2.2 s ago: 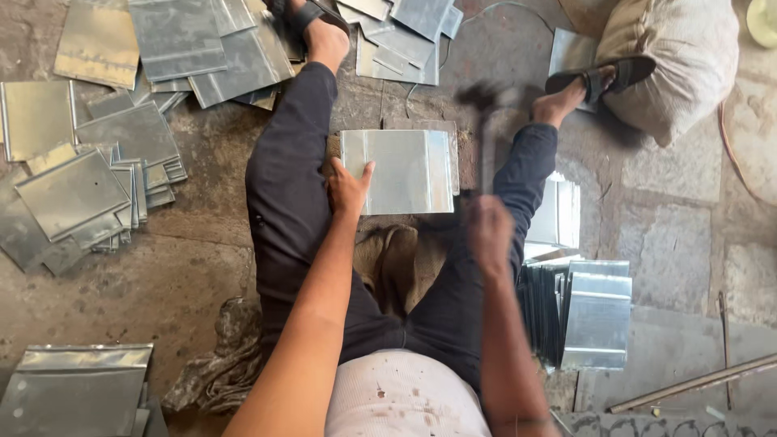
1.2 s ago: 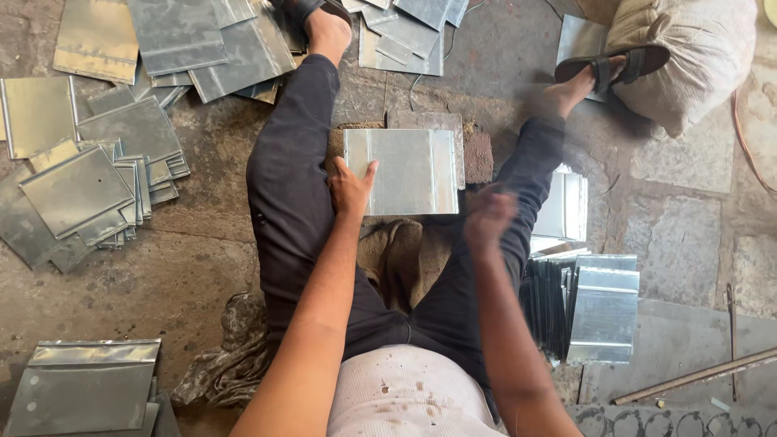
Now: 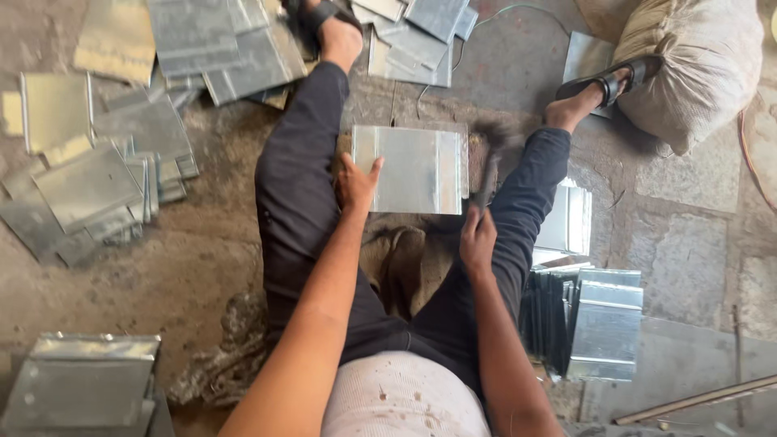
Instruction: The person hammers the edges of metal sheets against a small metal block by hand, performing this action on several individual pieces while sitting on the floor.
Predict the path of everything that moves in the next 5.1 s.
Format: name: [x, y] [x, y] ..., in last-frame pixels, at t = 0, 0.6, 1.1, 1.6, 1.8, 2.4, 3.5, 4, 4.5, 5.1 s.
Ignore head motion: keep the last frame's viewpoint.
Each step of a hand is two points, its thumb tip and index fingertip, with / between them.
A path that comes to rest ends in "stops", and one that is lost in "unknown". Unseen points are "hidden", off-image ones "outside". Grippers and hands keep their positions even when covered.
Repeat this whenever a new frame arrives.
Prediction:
metal hammer: [487, 176] [477, 150] [467, 177] [472, 177] [472, 192] [483, 193] [466, 201] stops
ribbed metal sheet: [407, 170] [407, 160] [405, 156] [399, 145] [397, 146] [399, 138] [204, 2] [202, 50] stops
left hand: [381, 159]/[345, 156] [377, 148]/[344, 151] [380, 143]/[347, 146] [374, 133]/[338, 136] [373, 137]/[337, 141] [375, 129]/[343, 136] [224, 57]/[180, 63] [405, 231]/[395, 211] [399, 230]/[394, 219] [393, 218]/[392, 218]
right hand: [470, 202]/[469, 209] [475, 199]/[472, 214] [463, 211]/[460, 221] [473, 220]/[464, 235] [466, 227]/[459, 239] [478, 238]/[472, 251] [448, 238]/[462, 234] [500, 241]/[510, 233] [547, 305]/[599, 315] [582, 309]/[585, 294]

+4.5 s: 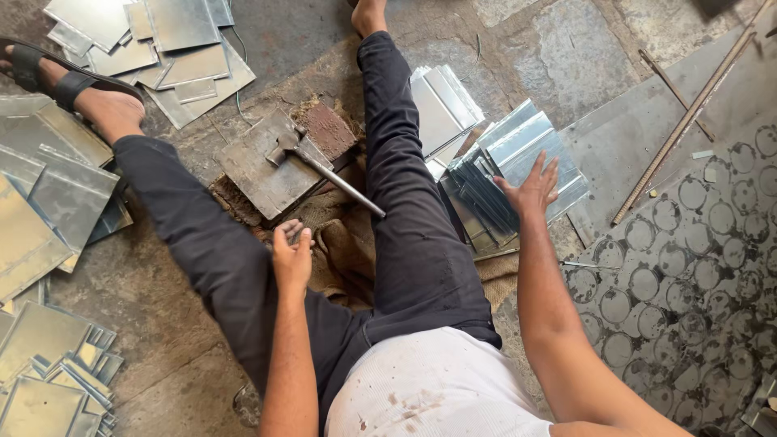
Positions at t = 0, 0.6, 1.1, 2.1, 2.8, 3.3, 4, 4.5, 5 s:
metal hammer: [323, 170] [323, 170] [323, 170] [354, 139] [359, 139] [353, 155] [340, 139] [337, 139] [328, 107]
ribbed metal sheet: [537, 164] [540, 158] [287, 199] [250, 164] [246, 156] [246, 157] [245, 154] [249, 159] [250, 160]
left hand: [306, 230]/[298, 222] [298, 221]/[301, 219] [221, 229]/[247, 212] [234, 176]/[207, 195] [229, 161]/[201, 186] [229, 161]/[199, 183] [233, 166]/[203, 188] stops
right hand: [494, 181]/[544, 153] [515, 167]/[508, 153] [305, 239]/[277, 235] [365, 188]/[373, 182] [376, 190]/[375, 198] [371, 191]/[375, 197] [372, 182]/[374, 192] [358, 161]/[366, 170] [350, 146]/[356, 158]

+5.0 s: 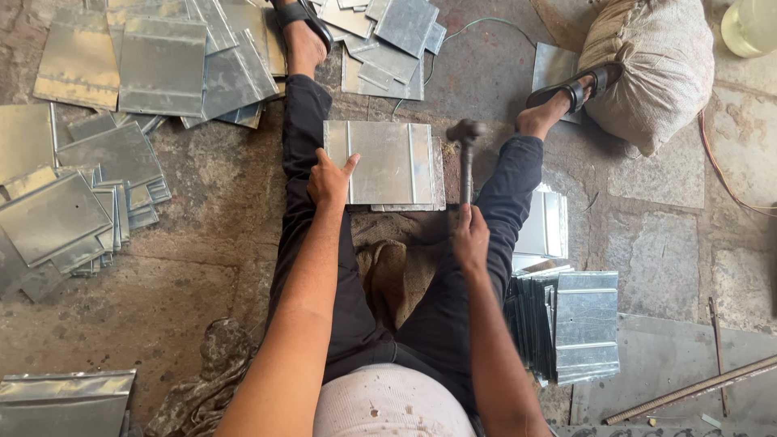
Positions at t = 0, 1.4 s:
metal hammer: [466, 170] [451, 196]
right hand: [463, 208]/[455, 219] [460, 227]/[456, 234]

